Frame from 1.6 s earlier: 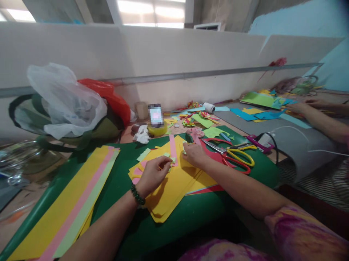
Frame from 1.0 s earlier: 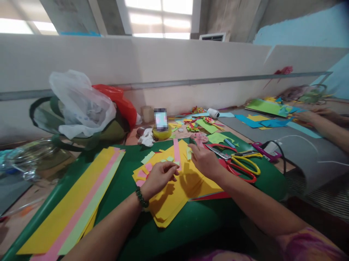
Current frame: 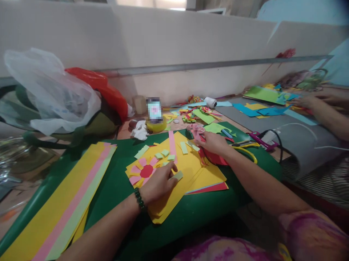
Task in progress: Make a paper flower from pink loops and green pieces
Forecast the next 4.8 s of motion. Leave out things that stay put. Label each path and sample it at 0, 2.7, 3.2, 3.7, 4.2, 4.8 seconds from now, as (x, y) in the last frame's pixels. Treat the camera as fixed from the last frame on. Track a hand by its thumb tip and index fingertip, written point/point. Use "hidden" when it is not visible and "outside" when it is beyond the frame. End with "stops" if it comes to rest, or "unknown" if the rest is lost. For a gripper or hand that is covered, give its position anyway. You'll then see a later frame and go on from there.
pink glue gun: (197, 133) (209, 145) (195, 133) (192, 131) stops
light green paper piece: (178, 176) (176, 176) (163, 160) (165, 157) (169, 156) (171, 158)
left hand: (177, 177)/(178, 176) (176, 176)/(172, 178) (166, 154)/(159, 155) (169, 156)/(161, 157) (174, 156)/(171, 161) (176, 159)/(175, 165)
right hand: (194, 140)/(203, 138) (203, 152)/(200, 154) (187, 133)/(192, 141) (173, 163)/(169, 164) (169, 156)/(175, 158) (169, 157)/(177, 158)

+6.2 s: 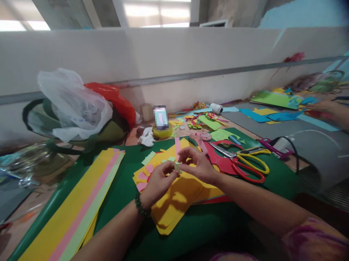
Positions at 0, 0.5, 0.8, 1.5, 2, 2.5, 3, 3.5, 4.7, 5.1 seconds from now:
pink glue gun: (197, 138) (197, 138) (197, 138) (197, 138) (197, 138) (197, 138) (204, 139) (220, 128) (207, 182) (208, 183)
light green paper piece: (177, 166) (155, 153) (151, 151) (166, 162) stops
light green paper piece: hidden (190, 154) (190, 154) (190, 153) (183, 150) (175, 167) (182, 170) (184, 184) stops
left hand: (181, 169)/(177, 172) (161, 154)/(156, 153) (157, 152)/(151, 147) (158, 156)/(156, 155) (168, 162)/(168, 150) (178, 162)/(174, 173) (186, 175)/(177, 182) (180, 190)/(175, 195) stops
right hand: (179, 164)/(180, 155) (192, 158)/(190, 156) (194, 162)/(191, 156) (198, 157)/(191, 157) (192, 150)/(186, 149) (179, 184)/(177, 187) (199, 146)/(208, 148) (213, 138)/(217, 144) (204, 193)/(220, 196) (206, 196)/(224, 199)

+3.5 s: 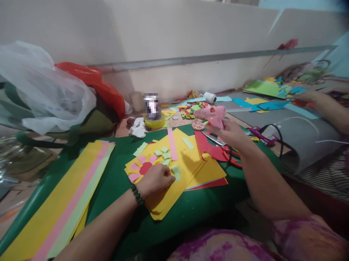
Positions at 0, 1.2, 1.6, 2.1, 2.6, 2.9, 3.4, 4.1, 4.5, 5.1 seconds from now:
pink glue gun: (213, 116) (199, 170) (199, 170) (206, 120) (190, 128) stops
light green paper piece: (176, 173) (176, 172) (176, 173) (173, 172) (164, 155) (165, 155) (134, 136) (166, 154) (169, 153) (170, 154)
light green paper strip: (188, 144) (188, 144) (188, 144) (188, 144) (188, 144) (187, 140) (185, 135) hidden hidden hidden
left hand: (172, 179)/(167, 184) (172, 180)/(168, 187) (171, 180)/(168, 186) (177, 173)/(169, 175) (167, 157)/(162, 159) (166, 156)/(161, 159) (141, 140)/(133, 146) (169, 152)/(166, 157) (171, 156)/(171, 160) (171, 157)/(172, 162)
right hand: (205, 127)/(209, 133) (195, 181)/(210, 182) (197, 183)/(214, 184) (197, 126)/(199, 135) (188, 137)/(197, 140) (179, 158)/(166, 136) (183, 150)/(181, 148) (170, 155)/(172, 158) (171, 152)/(175, 153) (172, 153)/(175, 151)

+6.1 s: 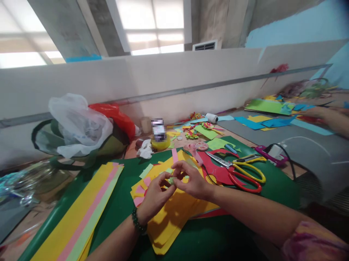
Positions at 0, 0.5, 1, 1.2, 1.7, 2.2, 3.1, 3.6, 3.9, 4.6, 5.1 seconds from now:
light green paper piece: (172, 180) (174, 177) (162, 176) (156, 177) (174, 180) (168, 178) (153, 175) stops
left hand: (179, 183)/(177, 182) (177, 187)/(176, 178) (167, 175)/(166, 169) (161, 167)/(161, 166) (179, 184)/(175, 176) (171, 181)/(168, 178) (156, 176)/(154, 174) (156, 177)/(154, 176) (155, 178)/(154, 175) (156, 176)/(155, 176) (158, 177)/(156, 177)
right hand: (173, 180)/(172, 169) (177, 177)/(174, 166) (177, 173)/(174, 162) (177, 173)/(175, 163) (173, 177)/(172, 165) (176, 168)/(175, 157) (178, 165)/(176, 156) (178, 166)/(175, 158) stops

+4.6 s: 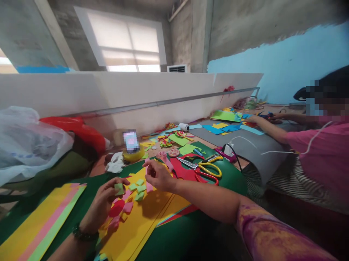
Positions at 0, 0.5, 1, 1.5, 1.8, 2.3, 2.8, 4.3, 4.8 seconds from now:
light green paper piece: (119, 189) (121, 190) (122, 188) (113, 180) (111, 182) (131, 186) hidden hidden hidden
pink and yellow paper flower with red center: (117, 208) (117, 208) (117, 208) (117, 208) (117, 208) (117, 208) (117, 208) (134, 190) (127, 186)
light green paper loop: (140, 196) (140, 196) (140, 196) (140, 196) (140, 197) (140, 185) (140, 195) (144, 210) (144, 210)
left hand: (122, 189)/(121, 189) (124, 190)/(123, 190) (125, 189)/(123, 188) (115, 182)/(112, 182) (114, 182)/(111, 181) (133, 189)/(130, 189) (117, 189)/(110, 192) (135, 190)/(134, 190) unknown
right hand: (146, 176)/(143, 168) (146, 176)/(142, 169) (147, 176)/(143, 169) (146, 174)/(146, 173) (141, 200)/(139, 195) (138, 187)/(137, 178) (145, 193)/(138, 187) (140, 183)/(142, 172) (147, 178)/(148, 181)

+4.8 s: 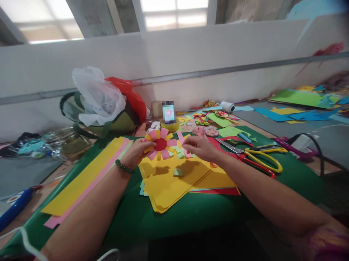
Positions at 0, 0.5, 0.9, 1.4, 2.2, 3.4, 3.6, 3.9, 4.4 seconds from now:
pink and yellow paper flower with red center: (165, 148) (160, 143) (145, 134) (163, 164) (153, 163) stops
right hand: (183, 146)/(184, 149) (178, 180)/(176, 173) (191, 130)/(194, 140) (198, 126)/(200, 140) (205, 151)/(201, 151) (203, 154)/(202, 150) (206, 155)/(203, 152) (204, 149)/(200, 148) (203, 142)/(197, 136)

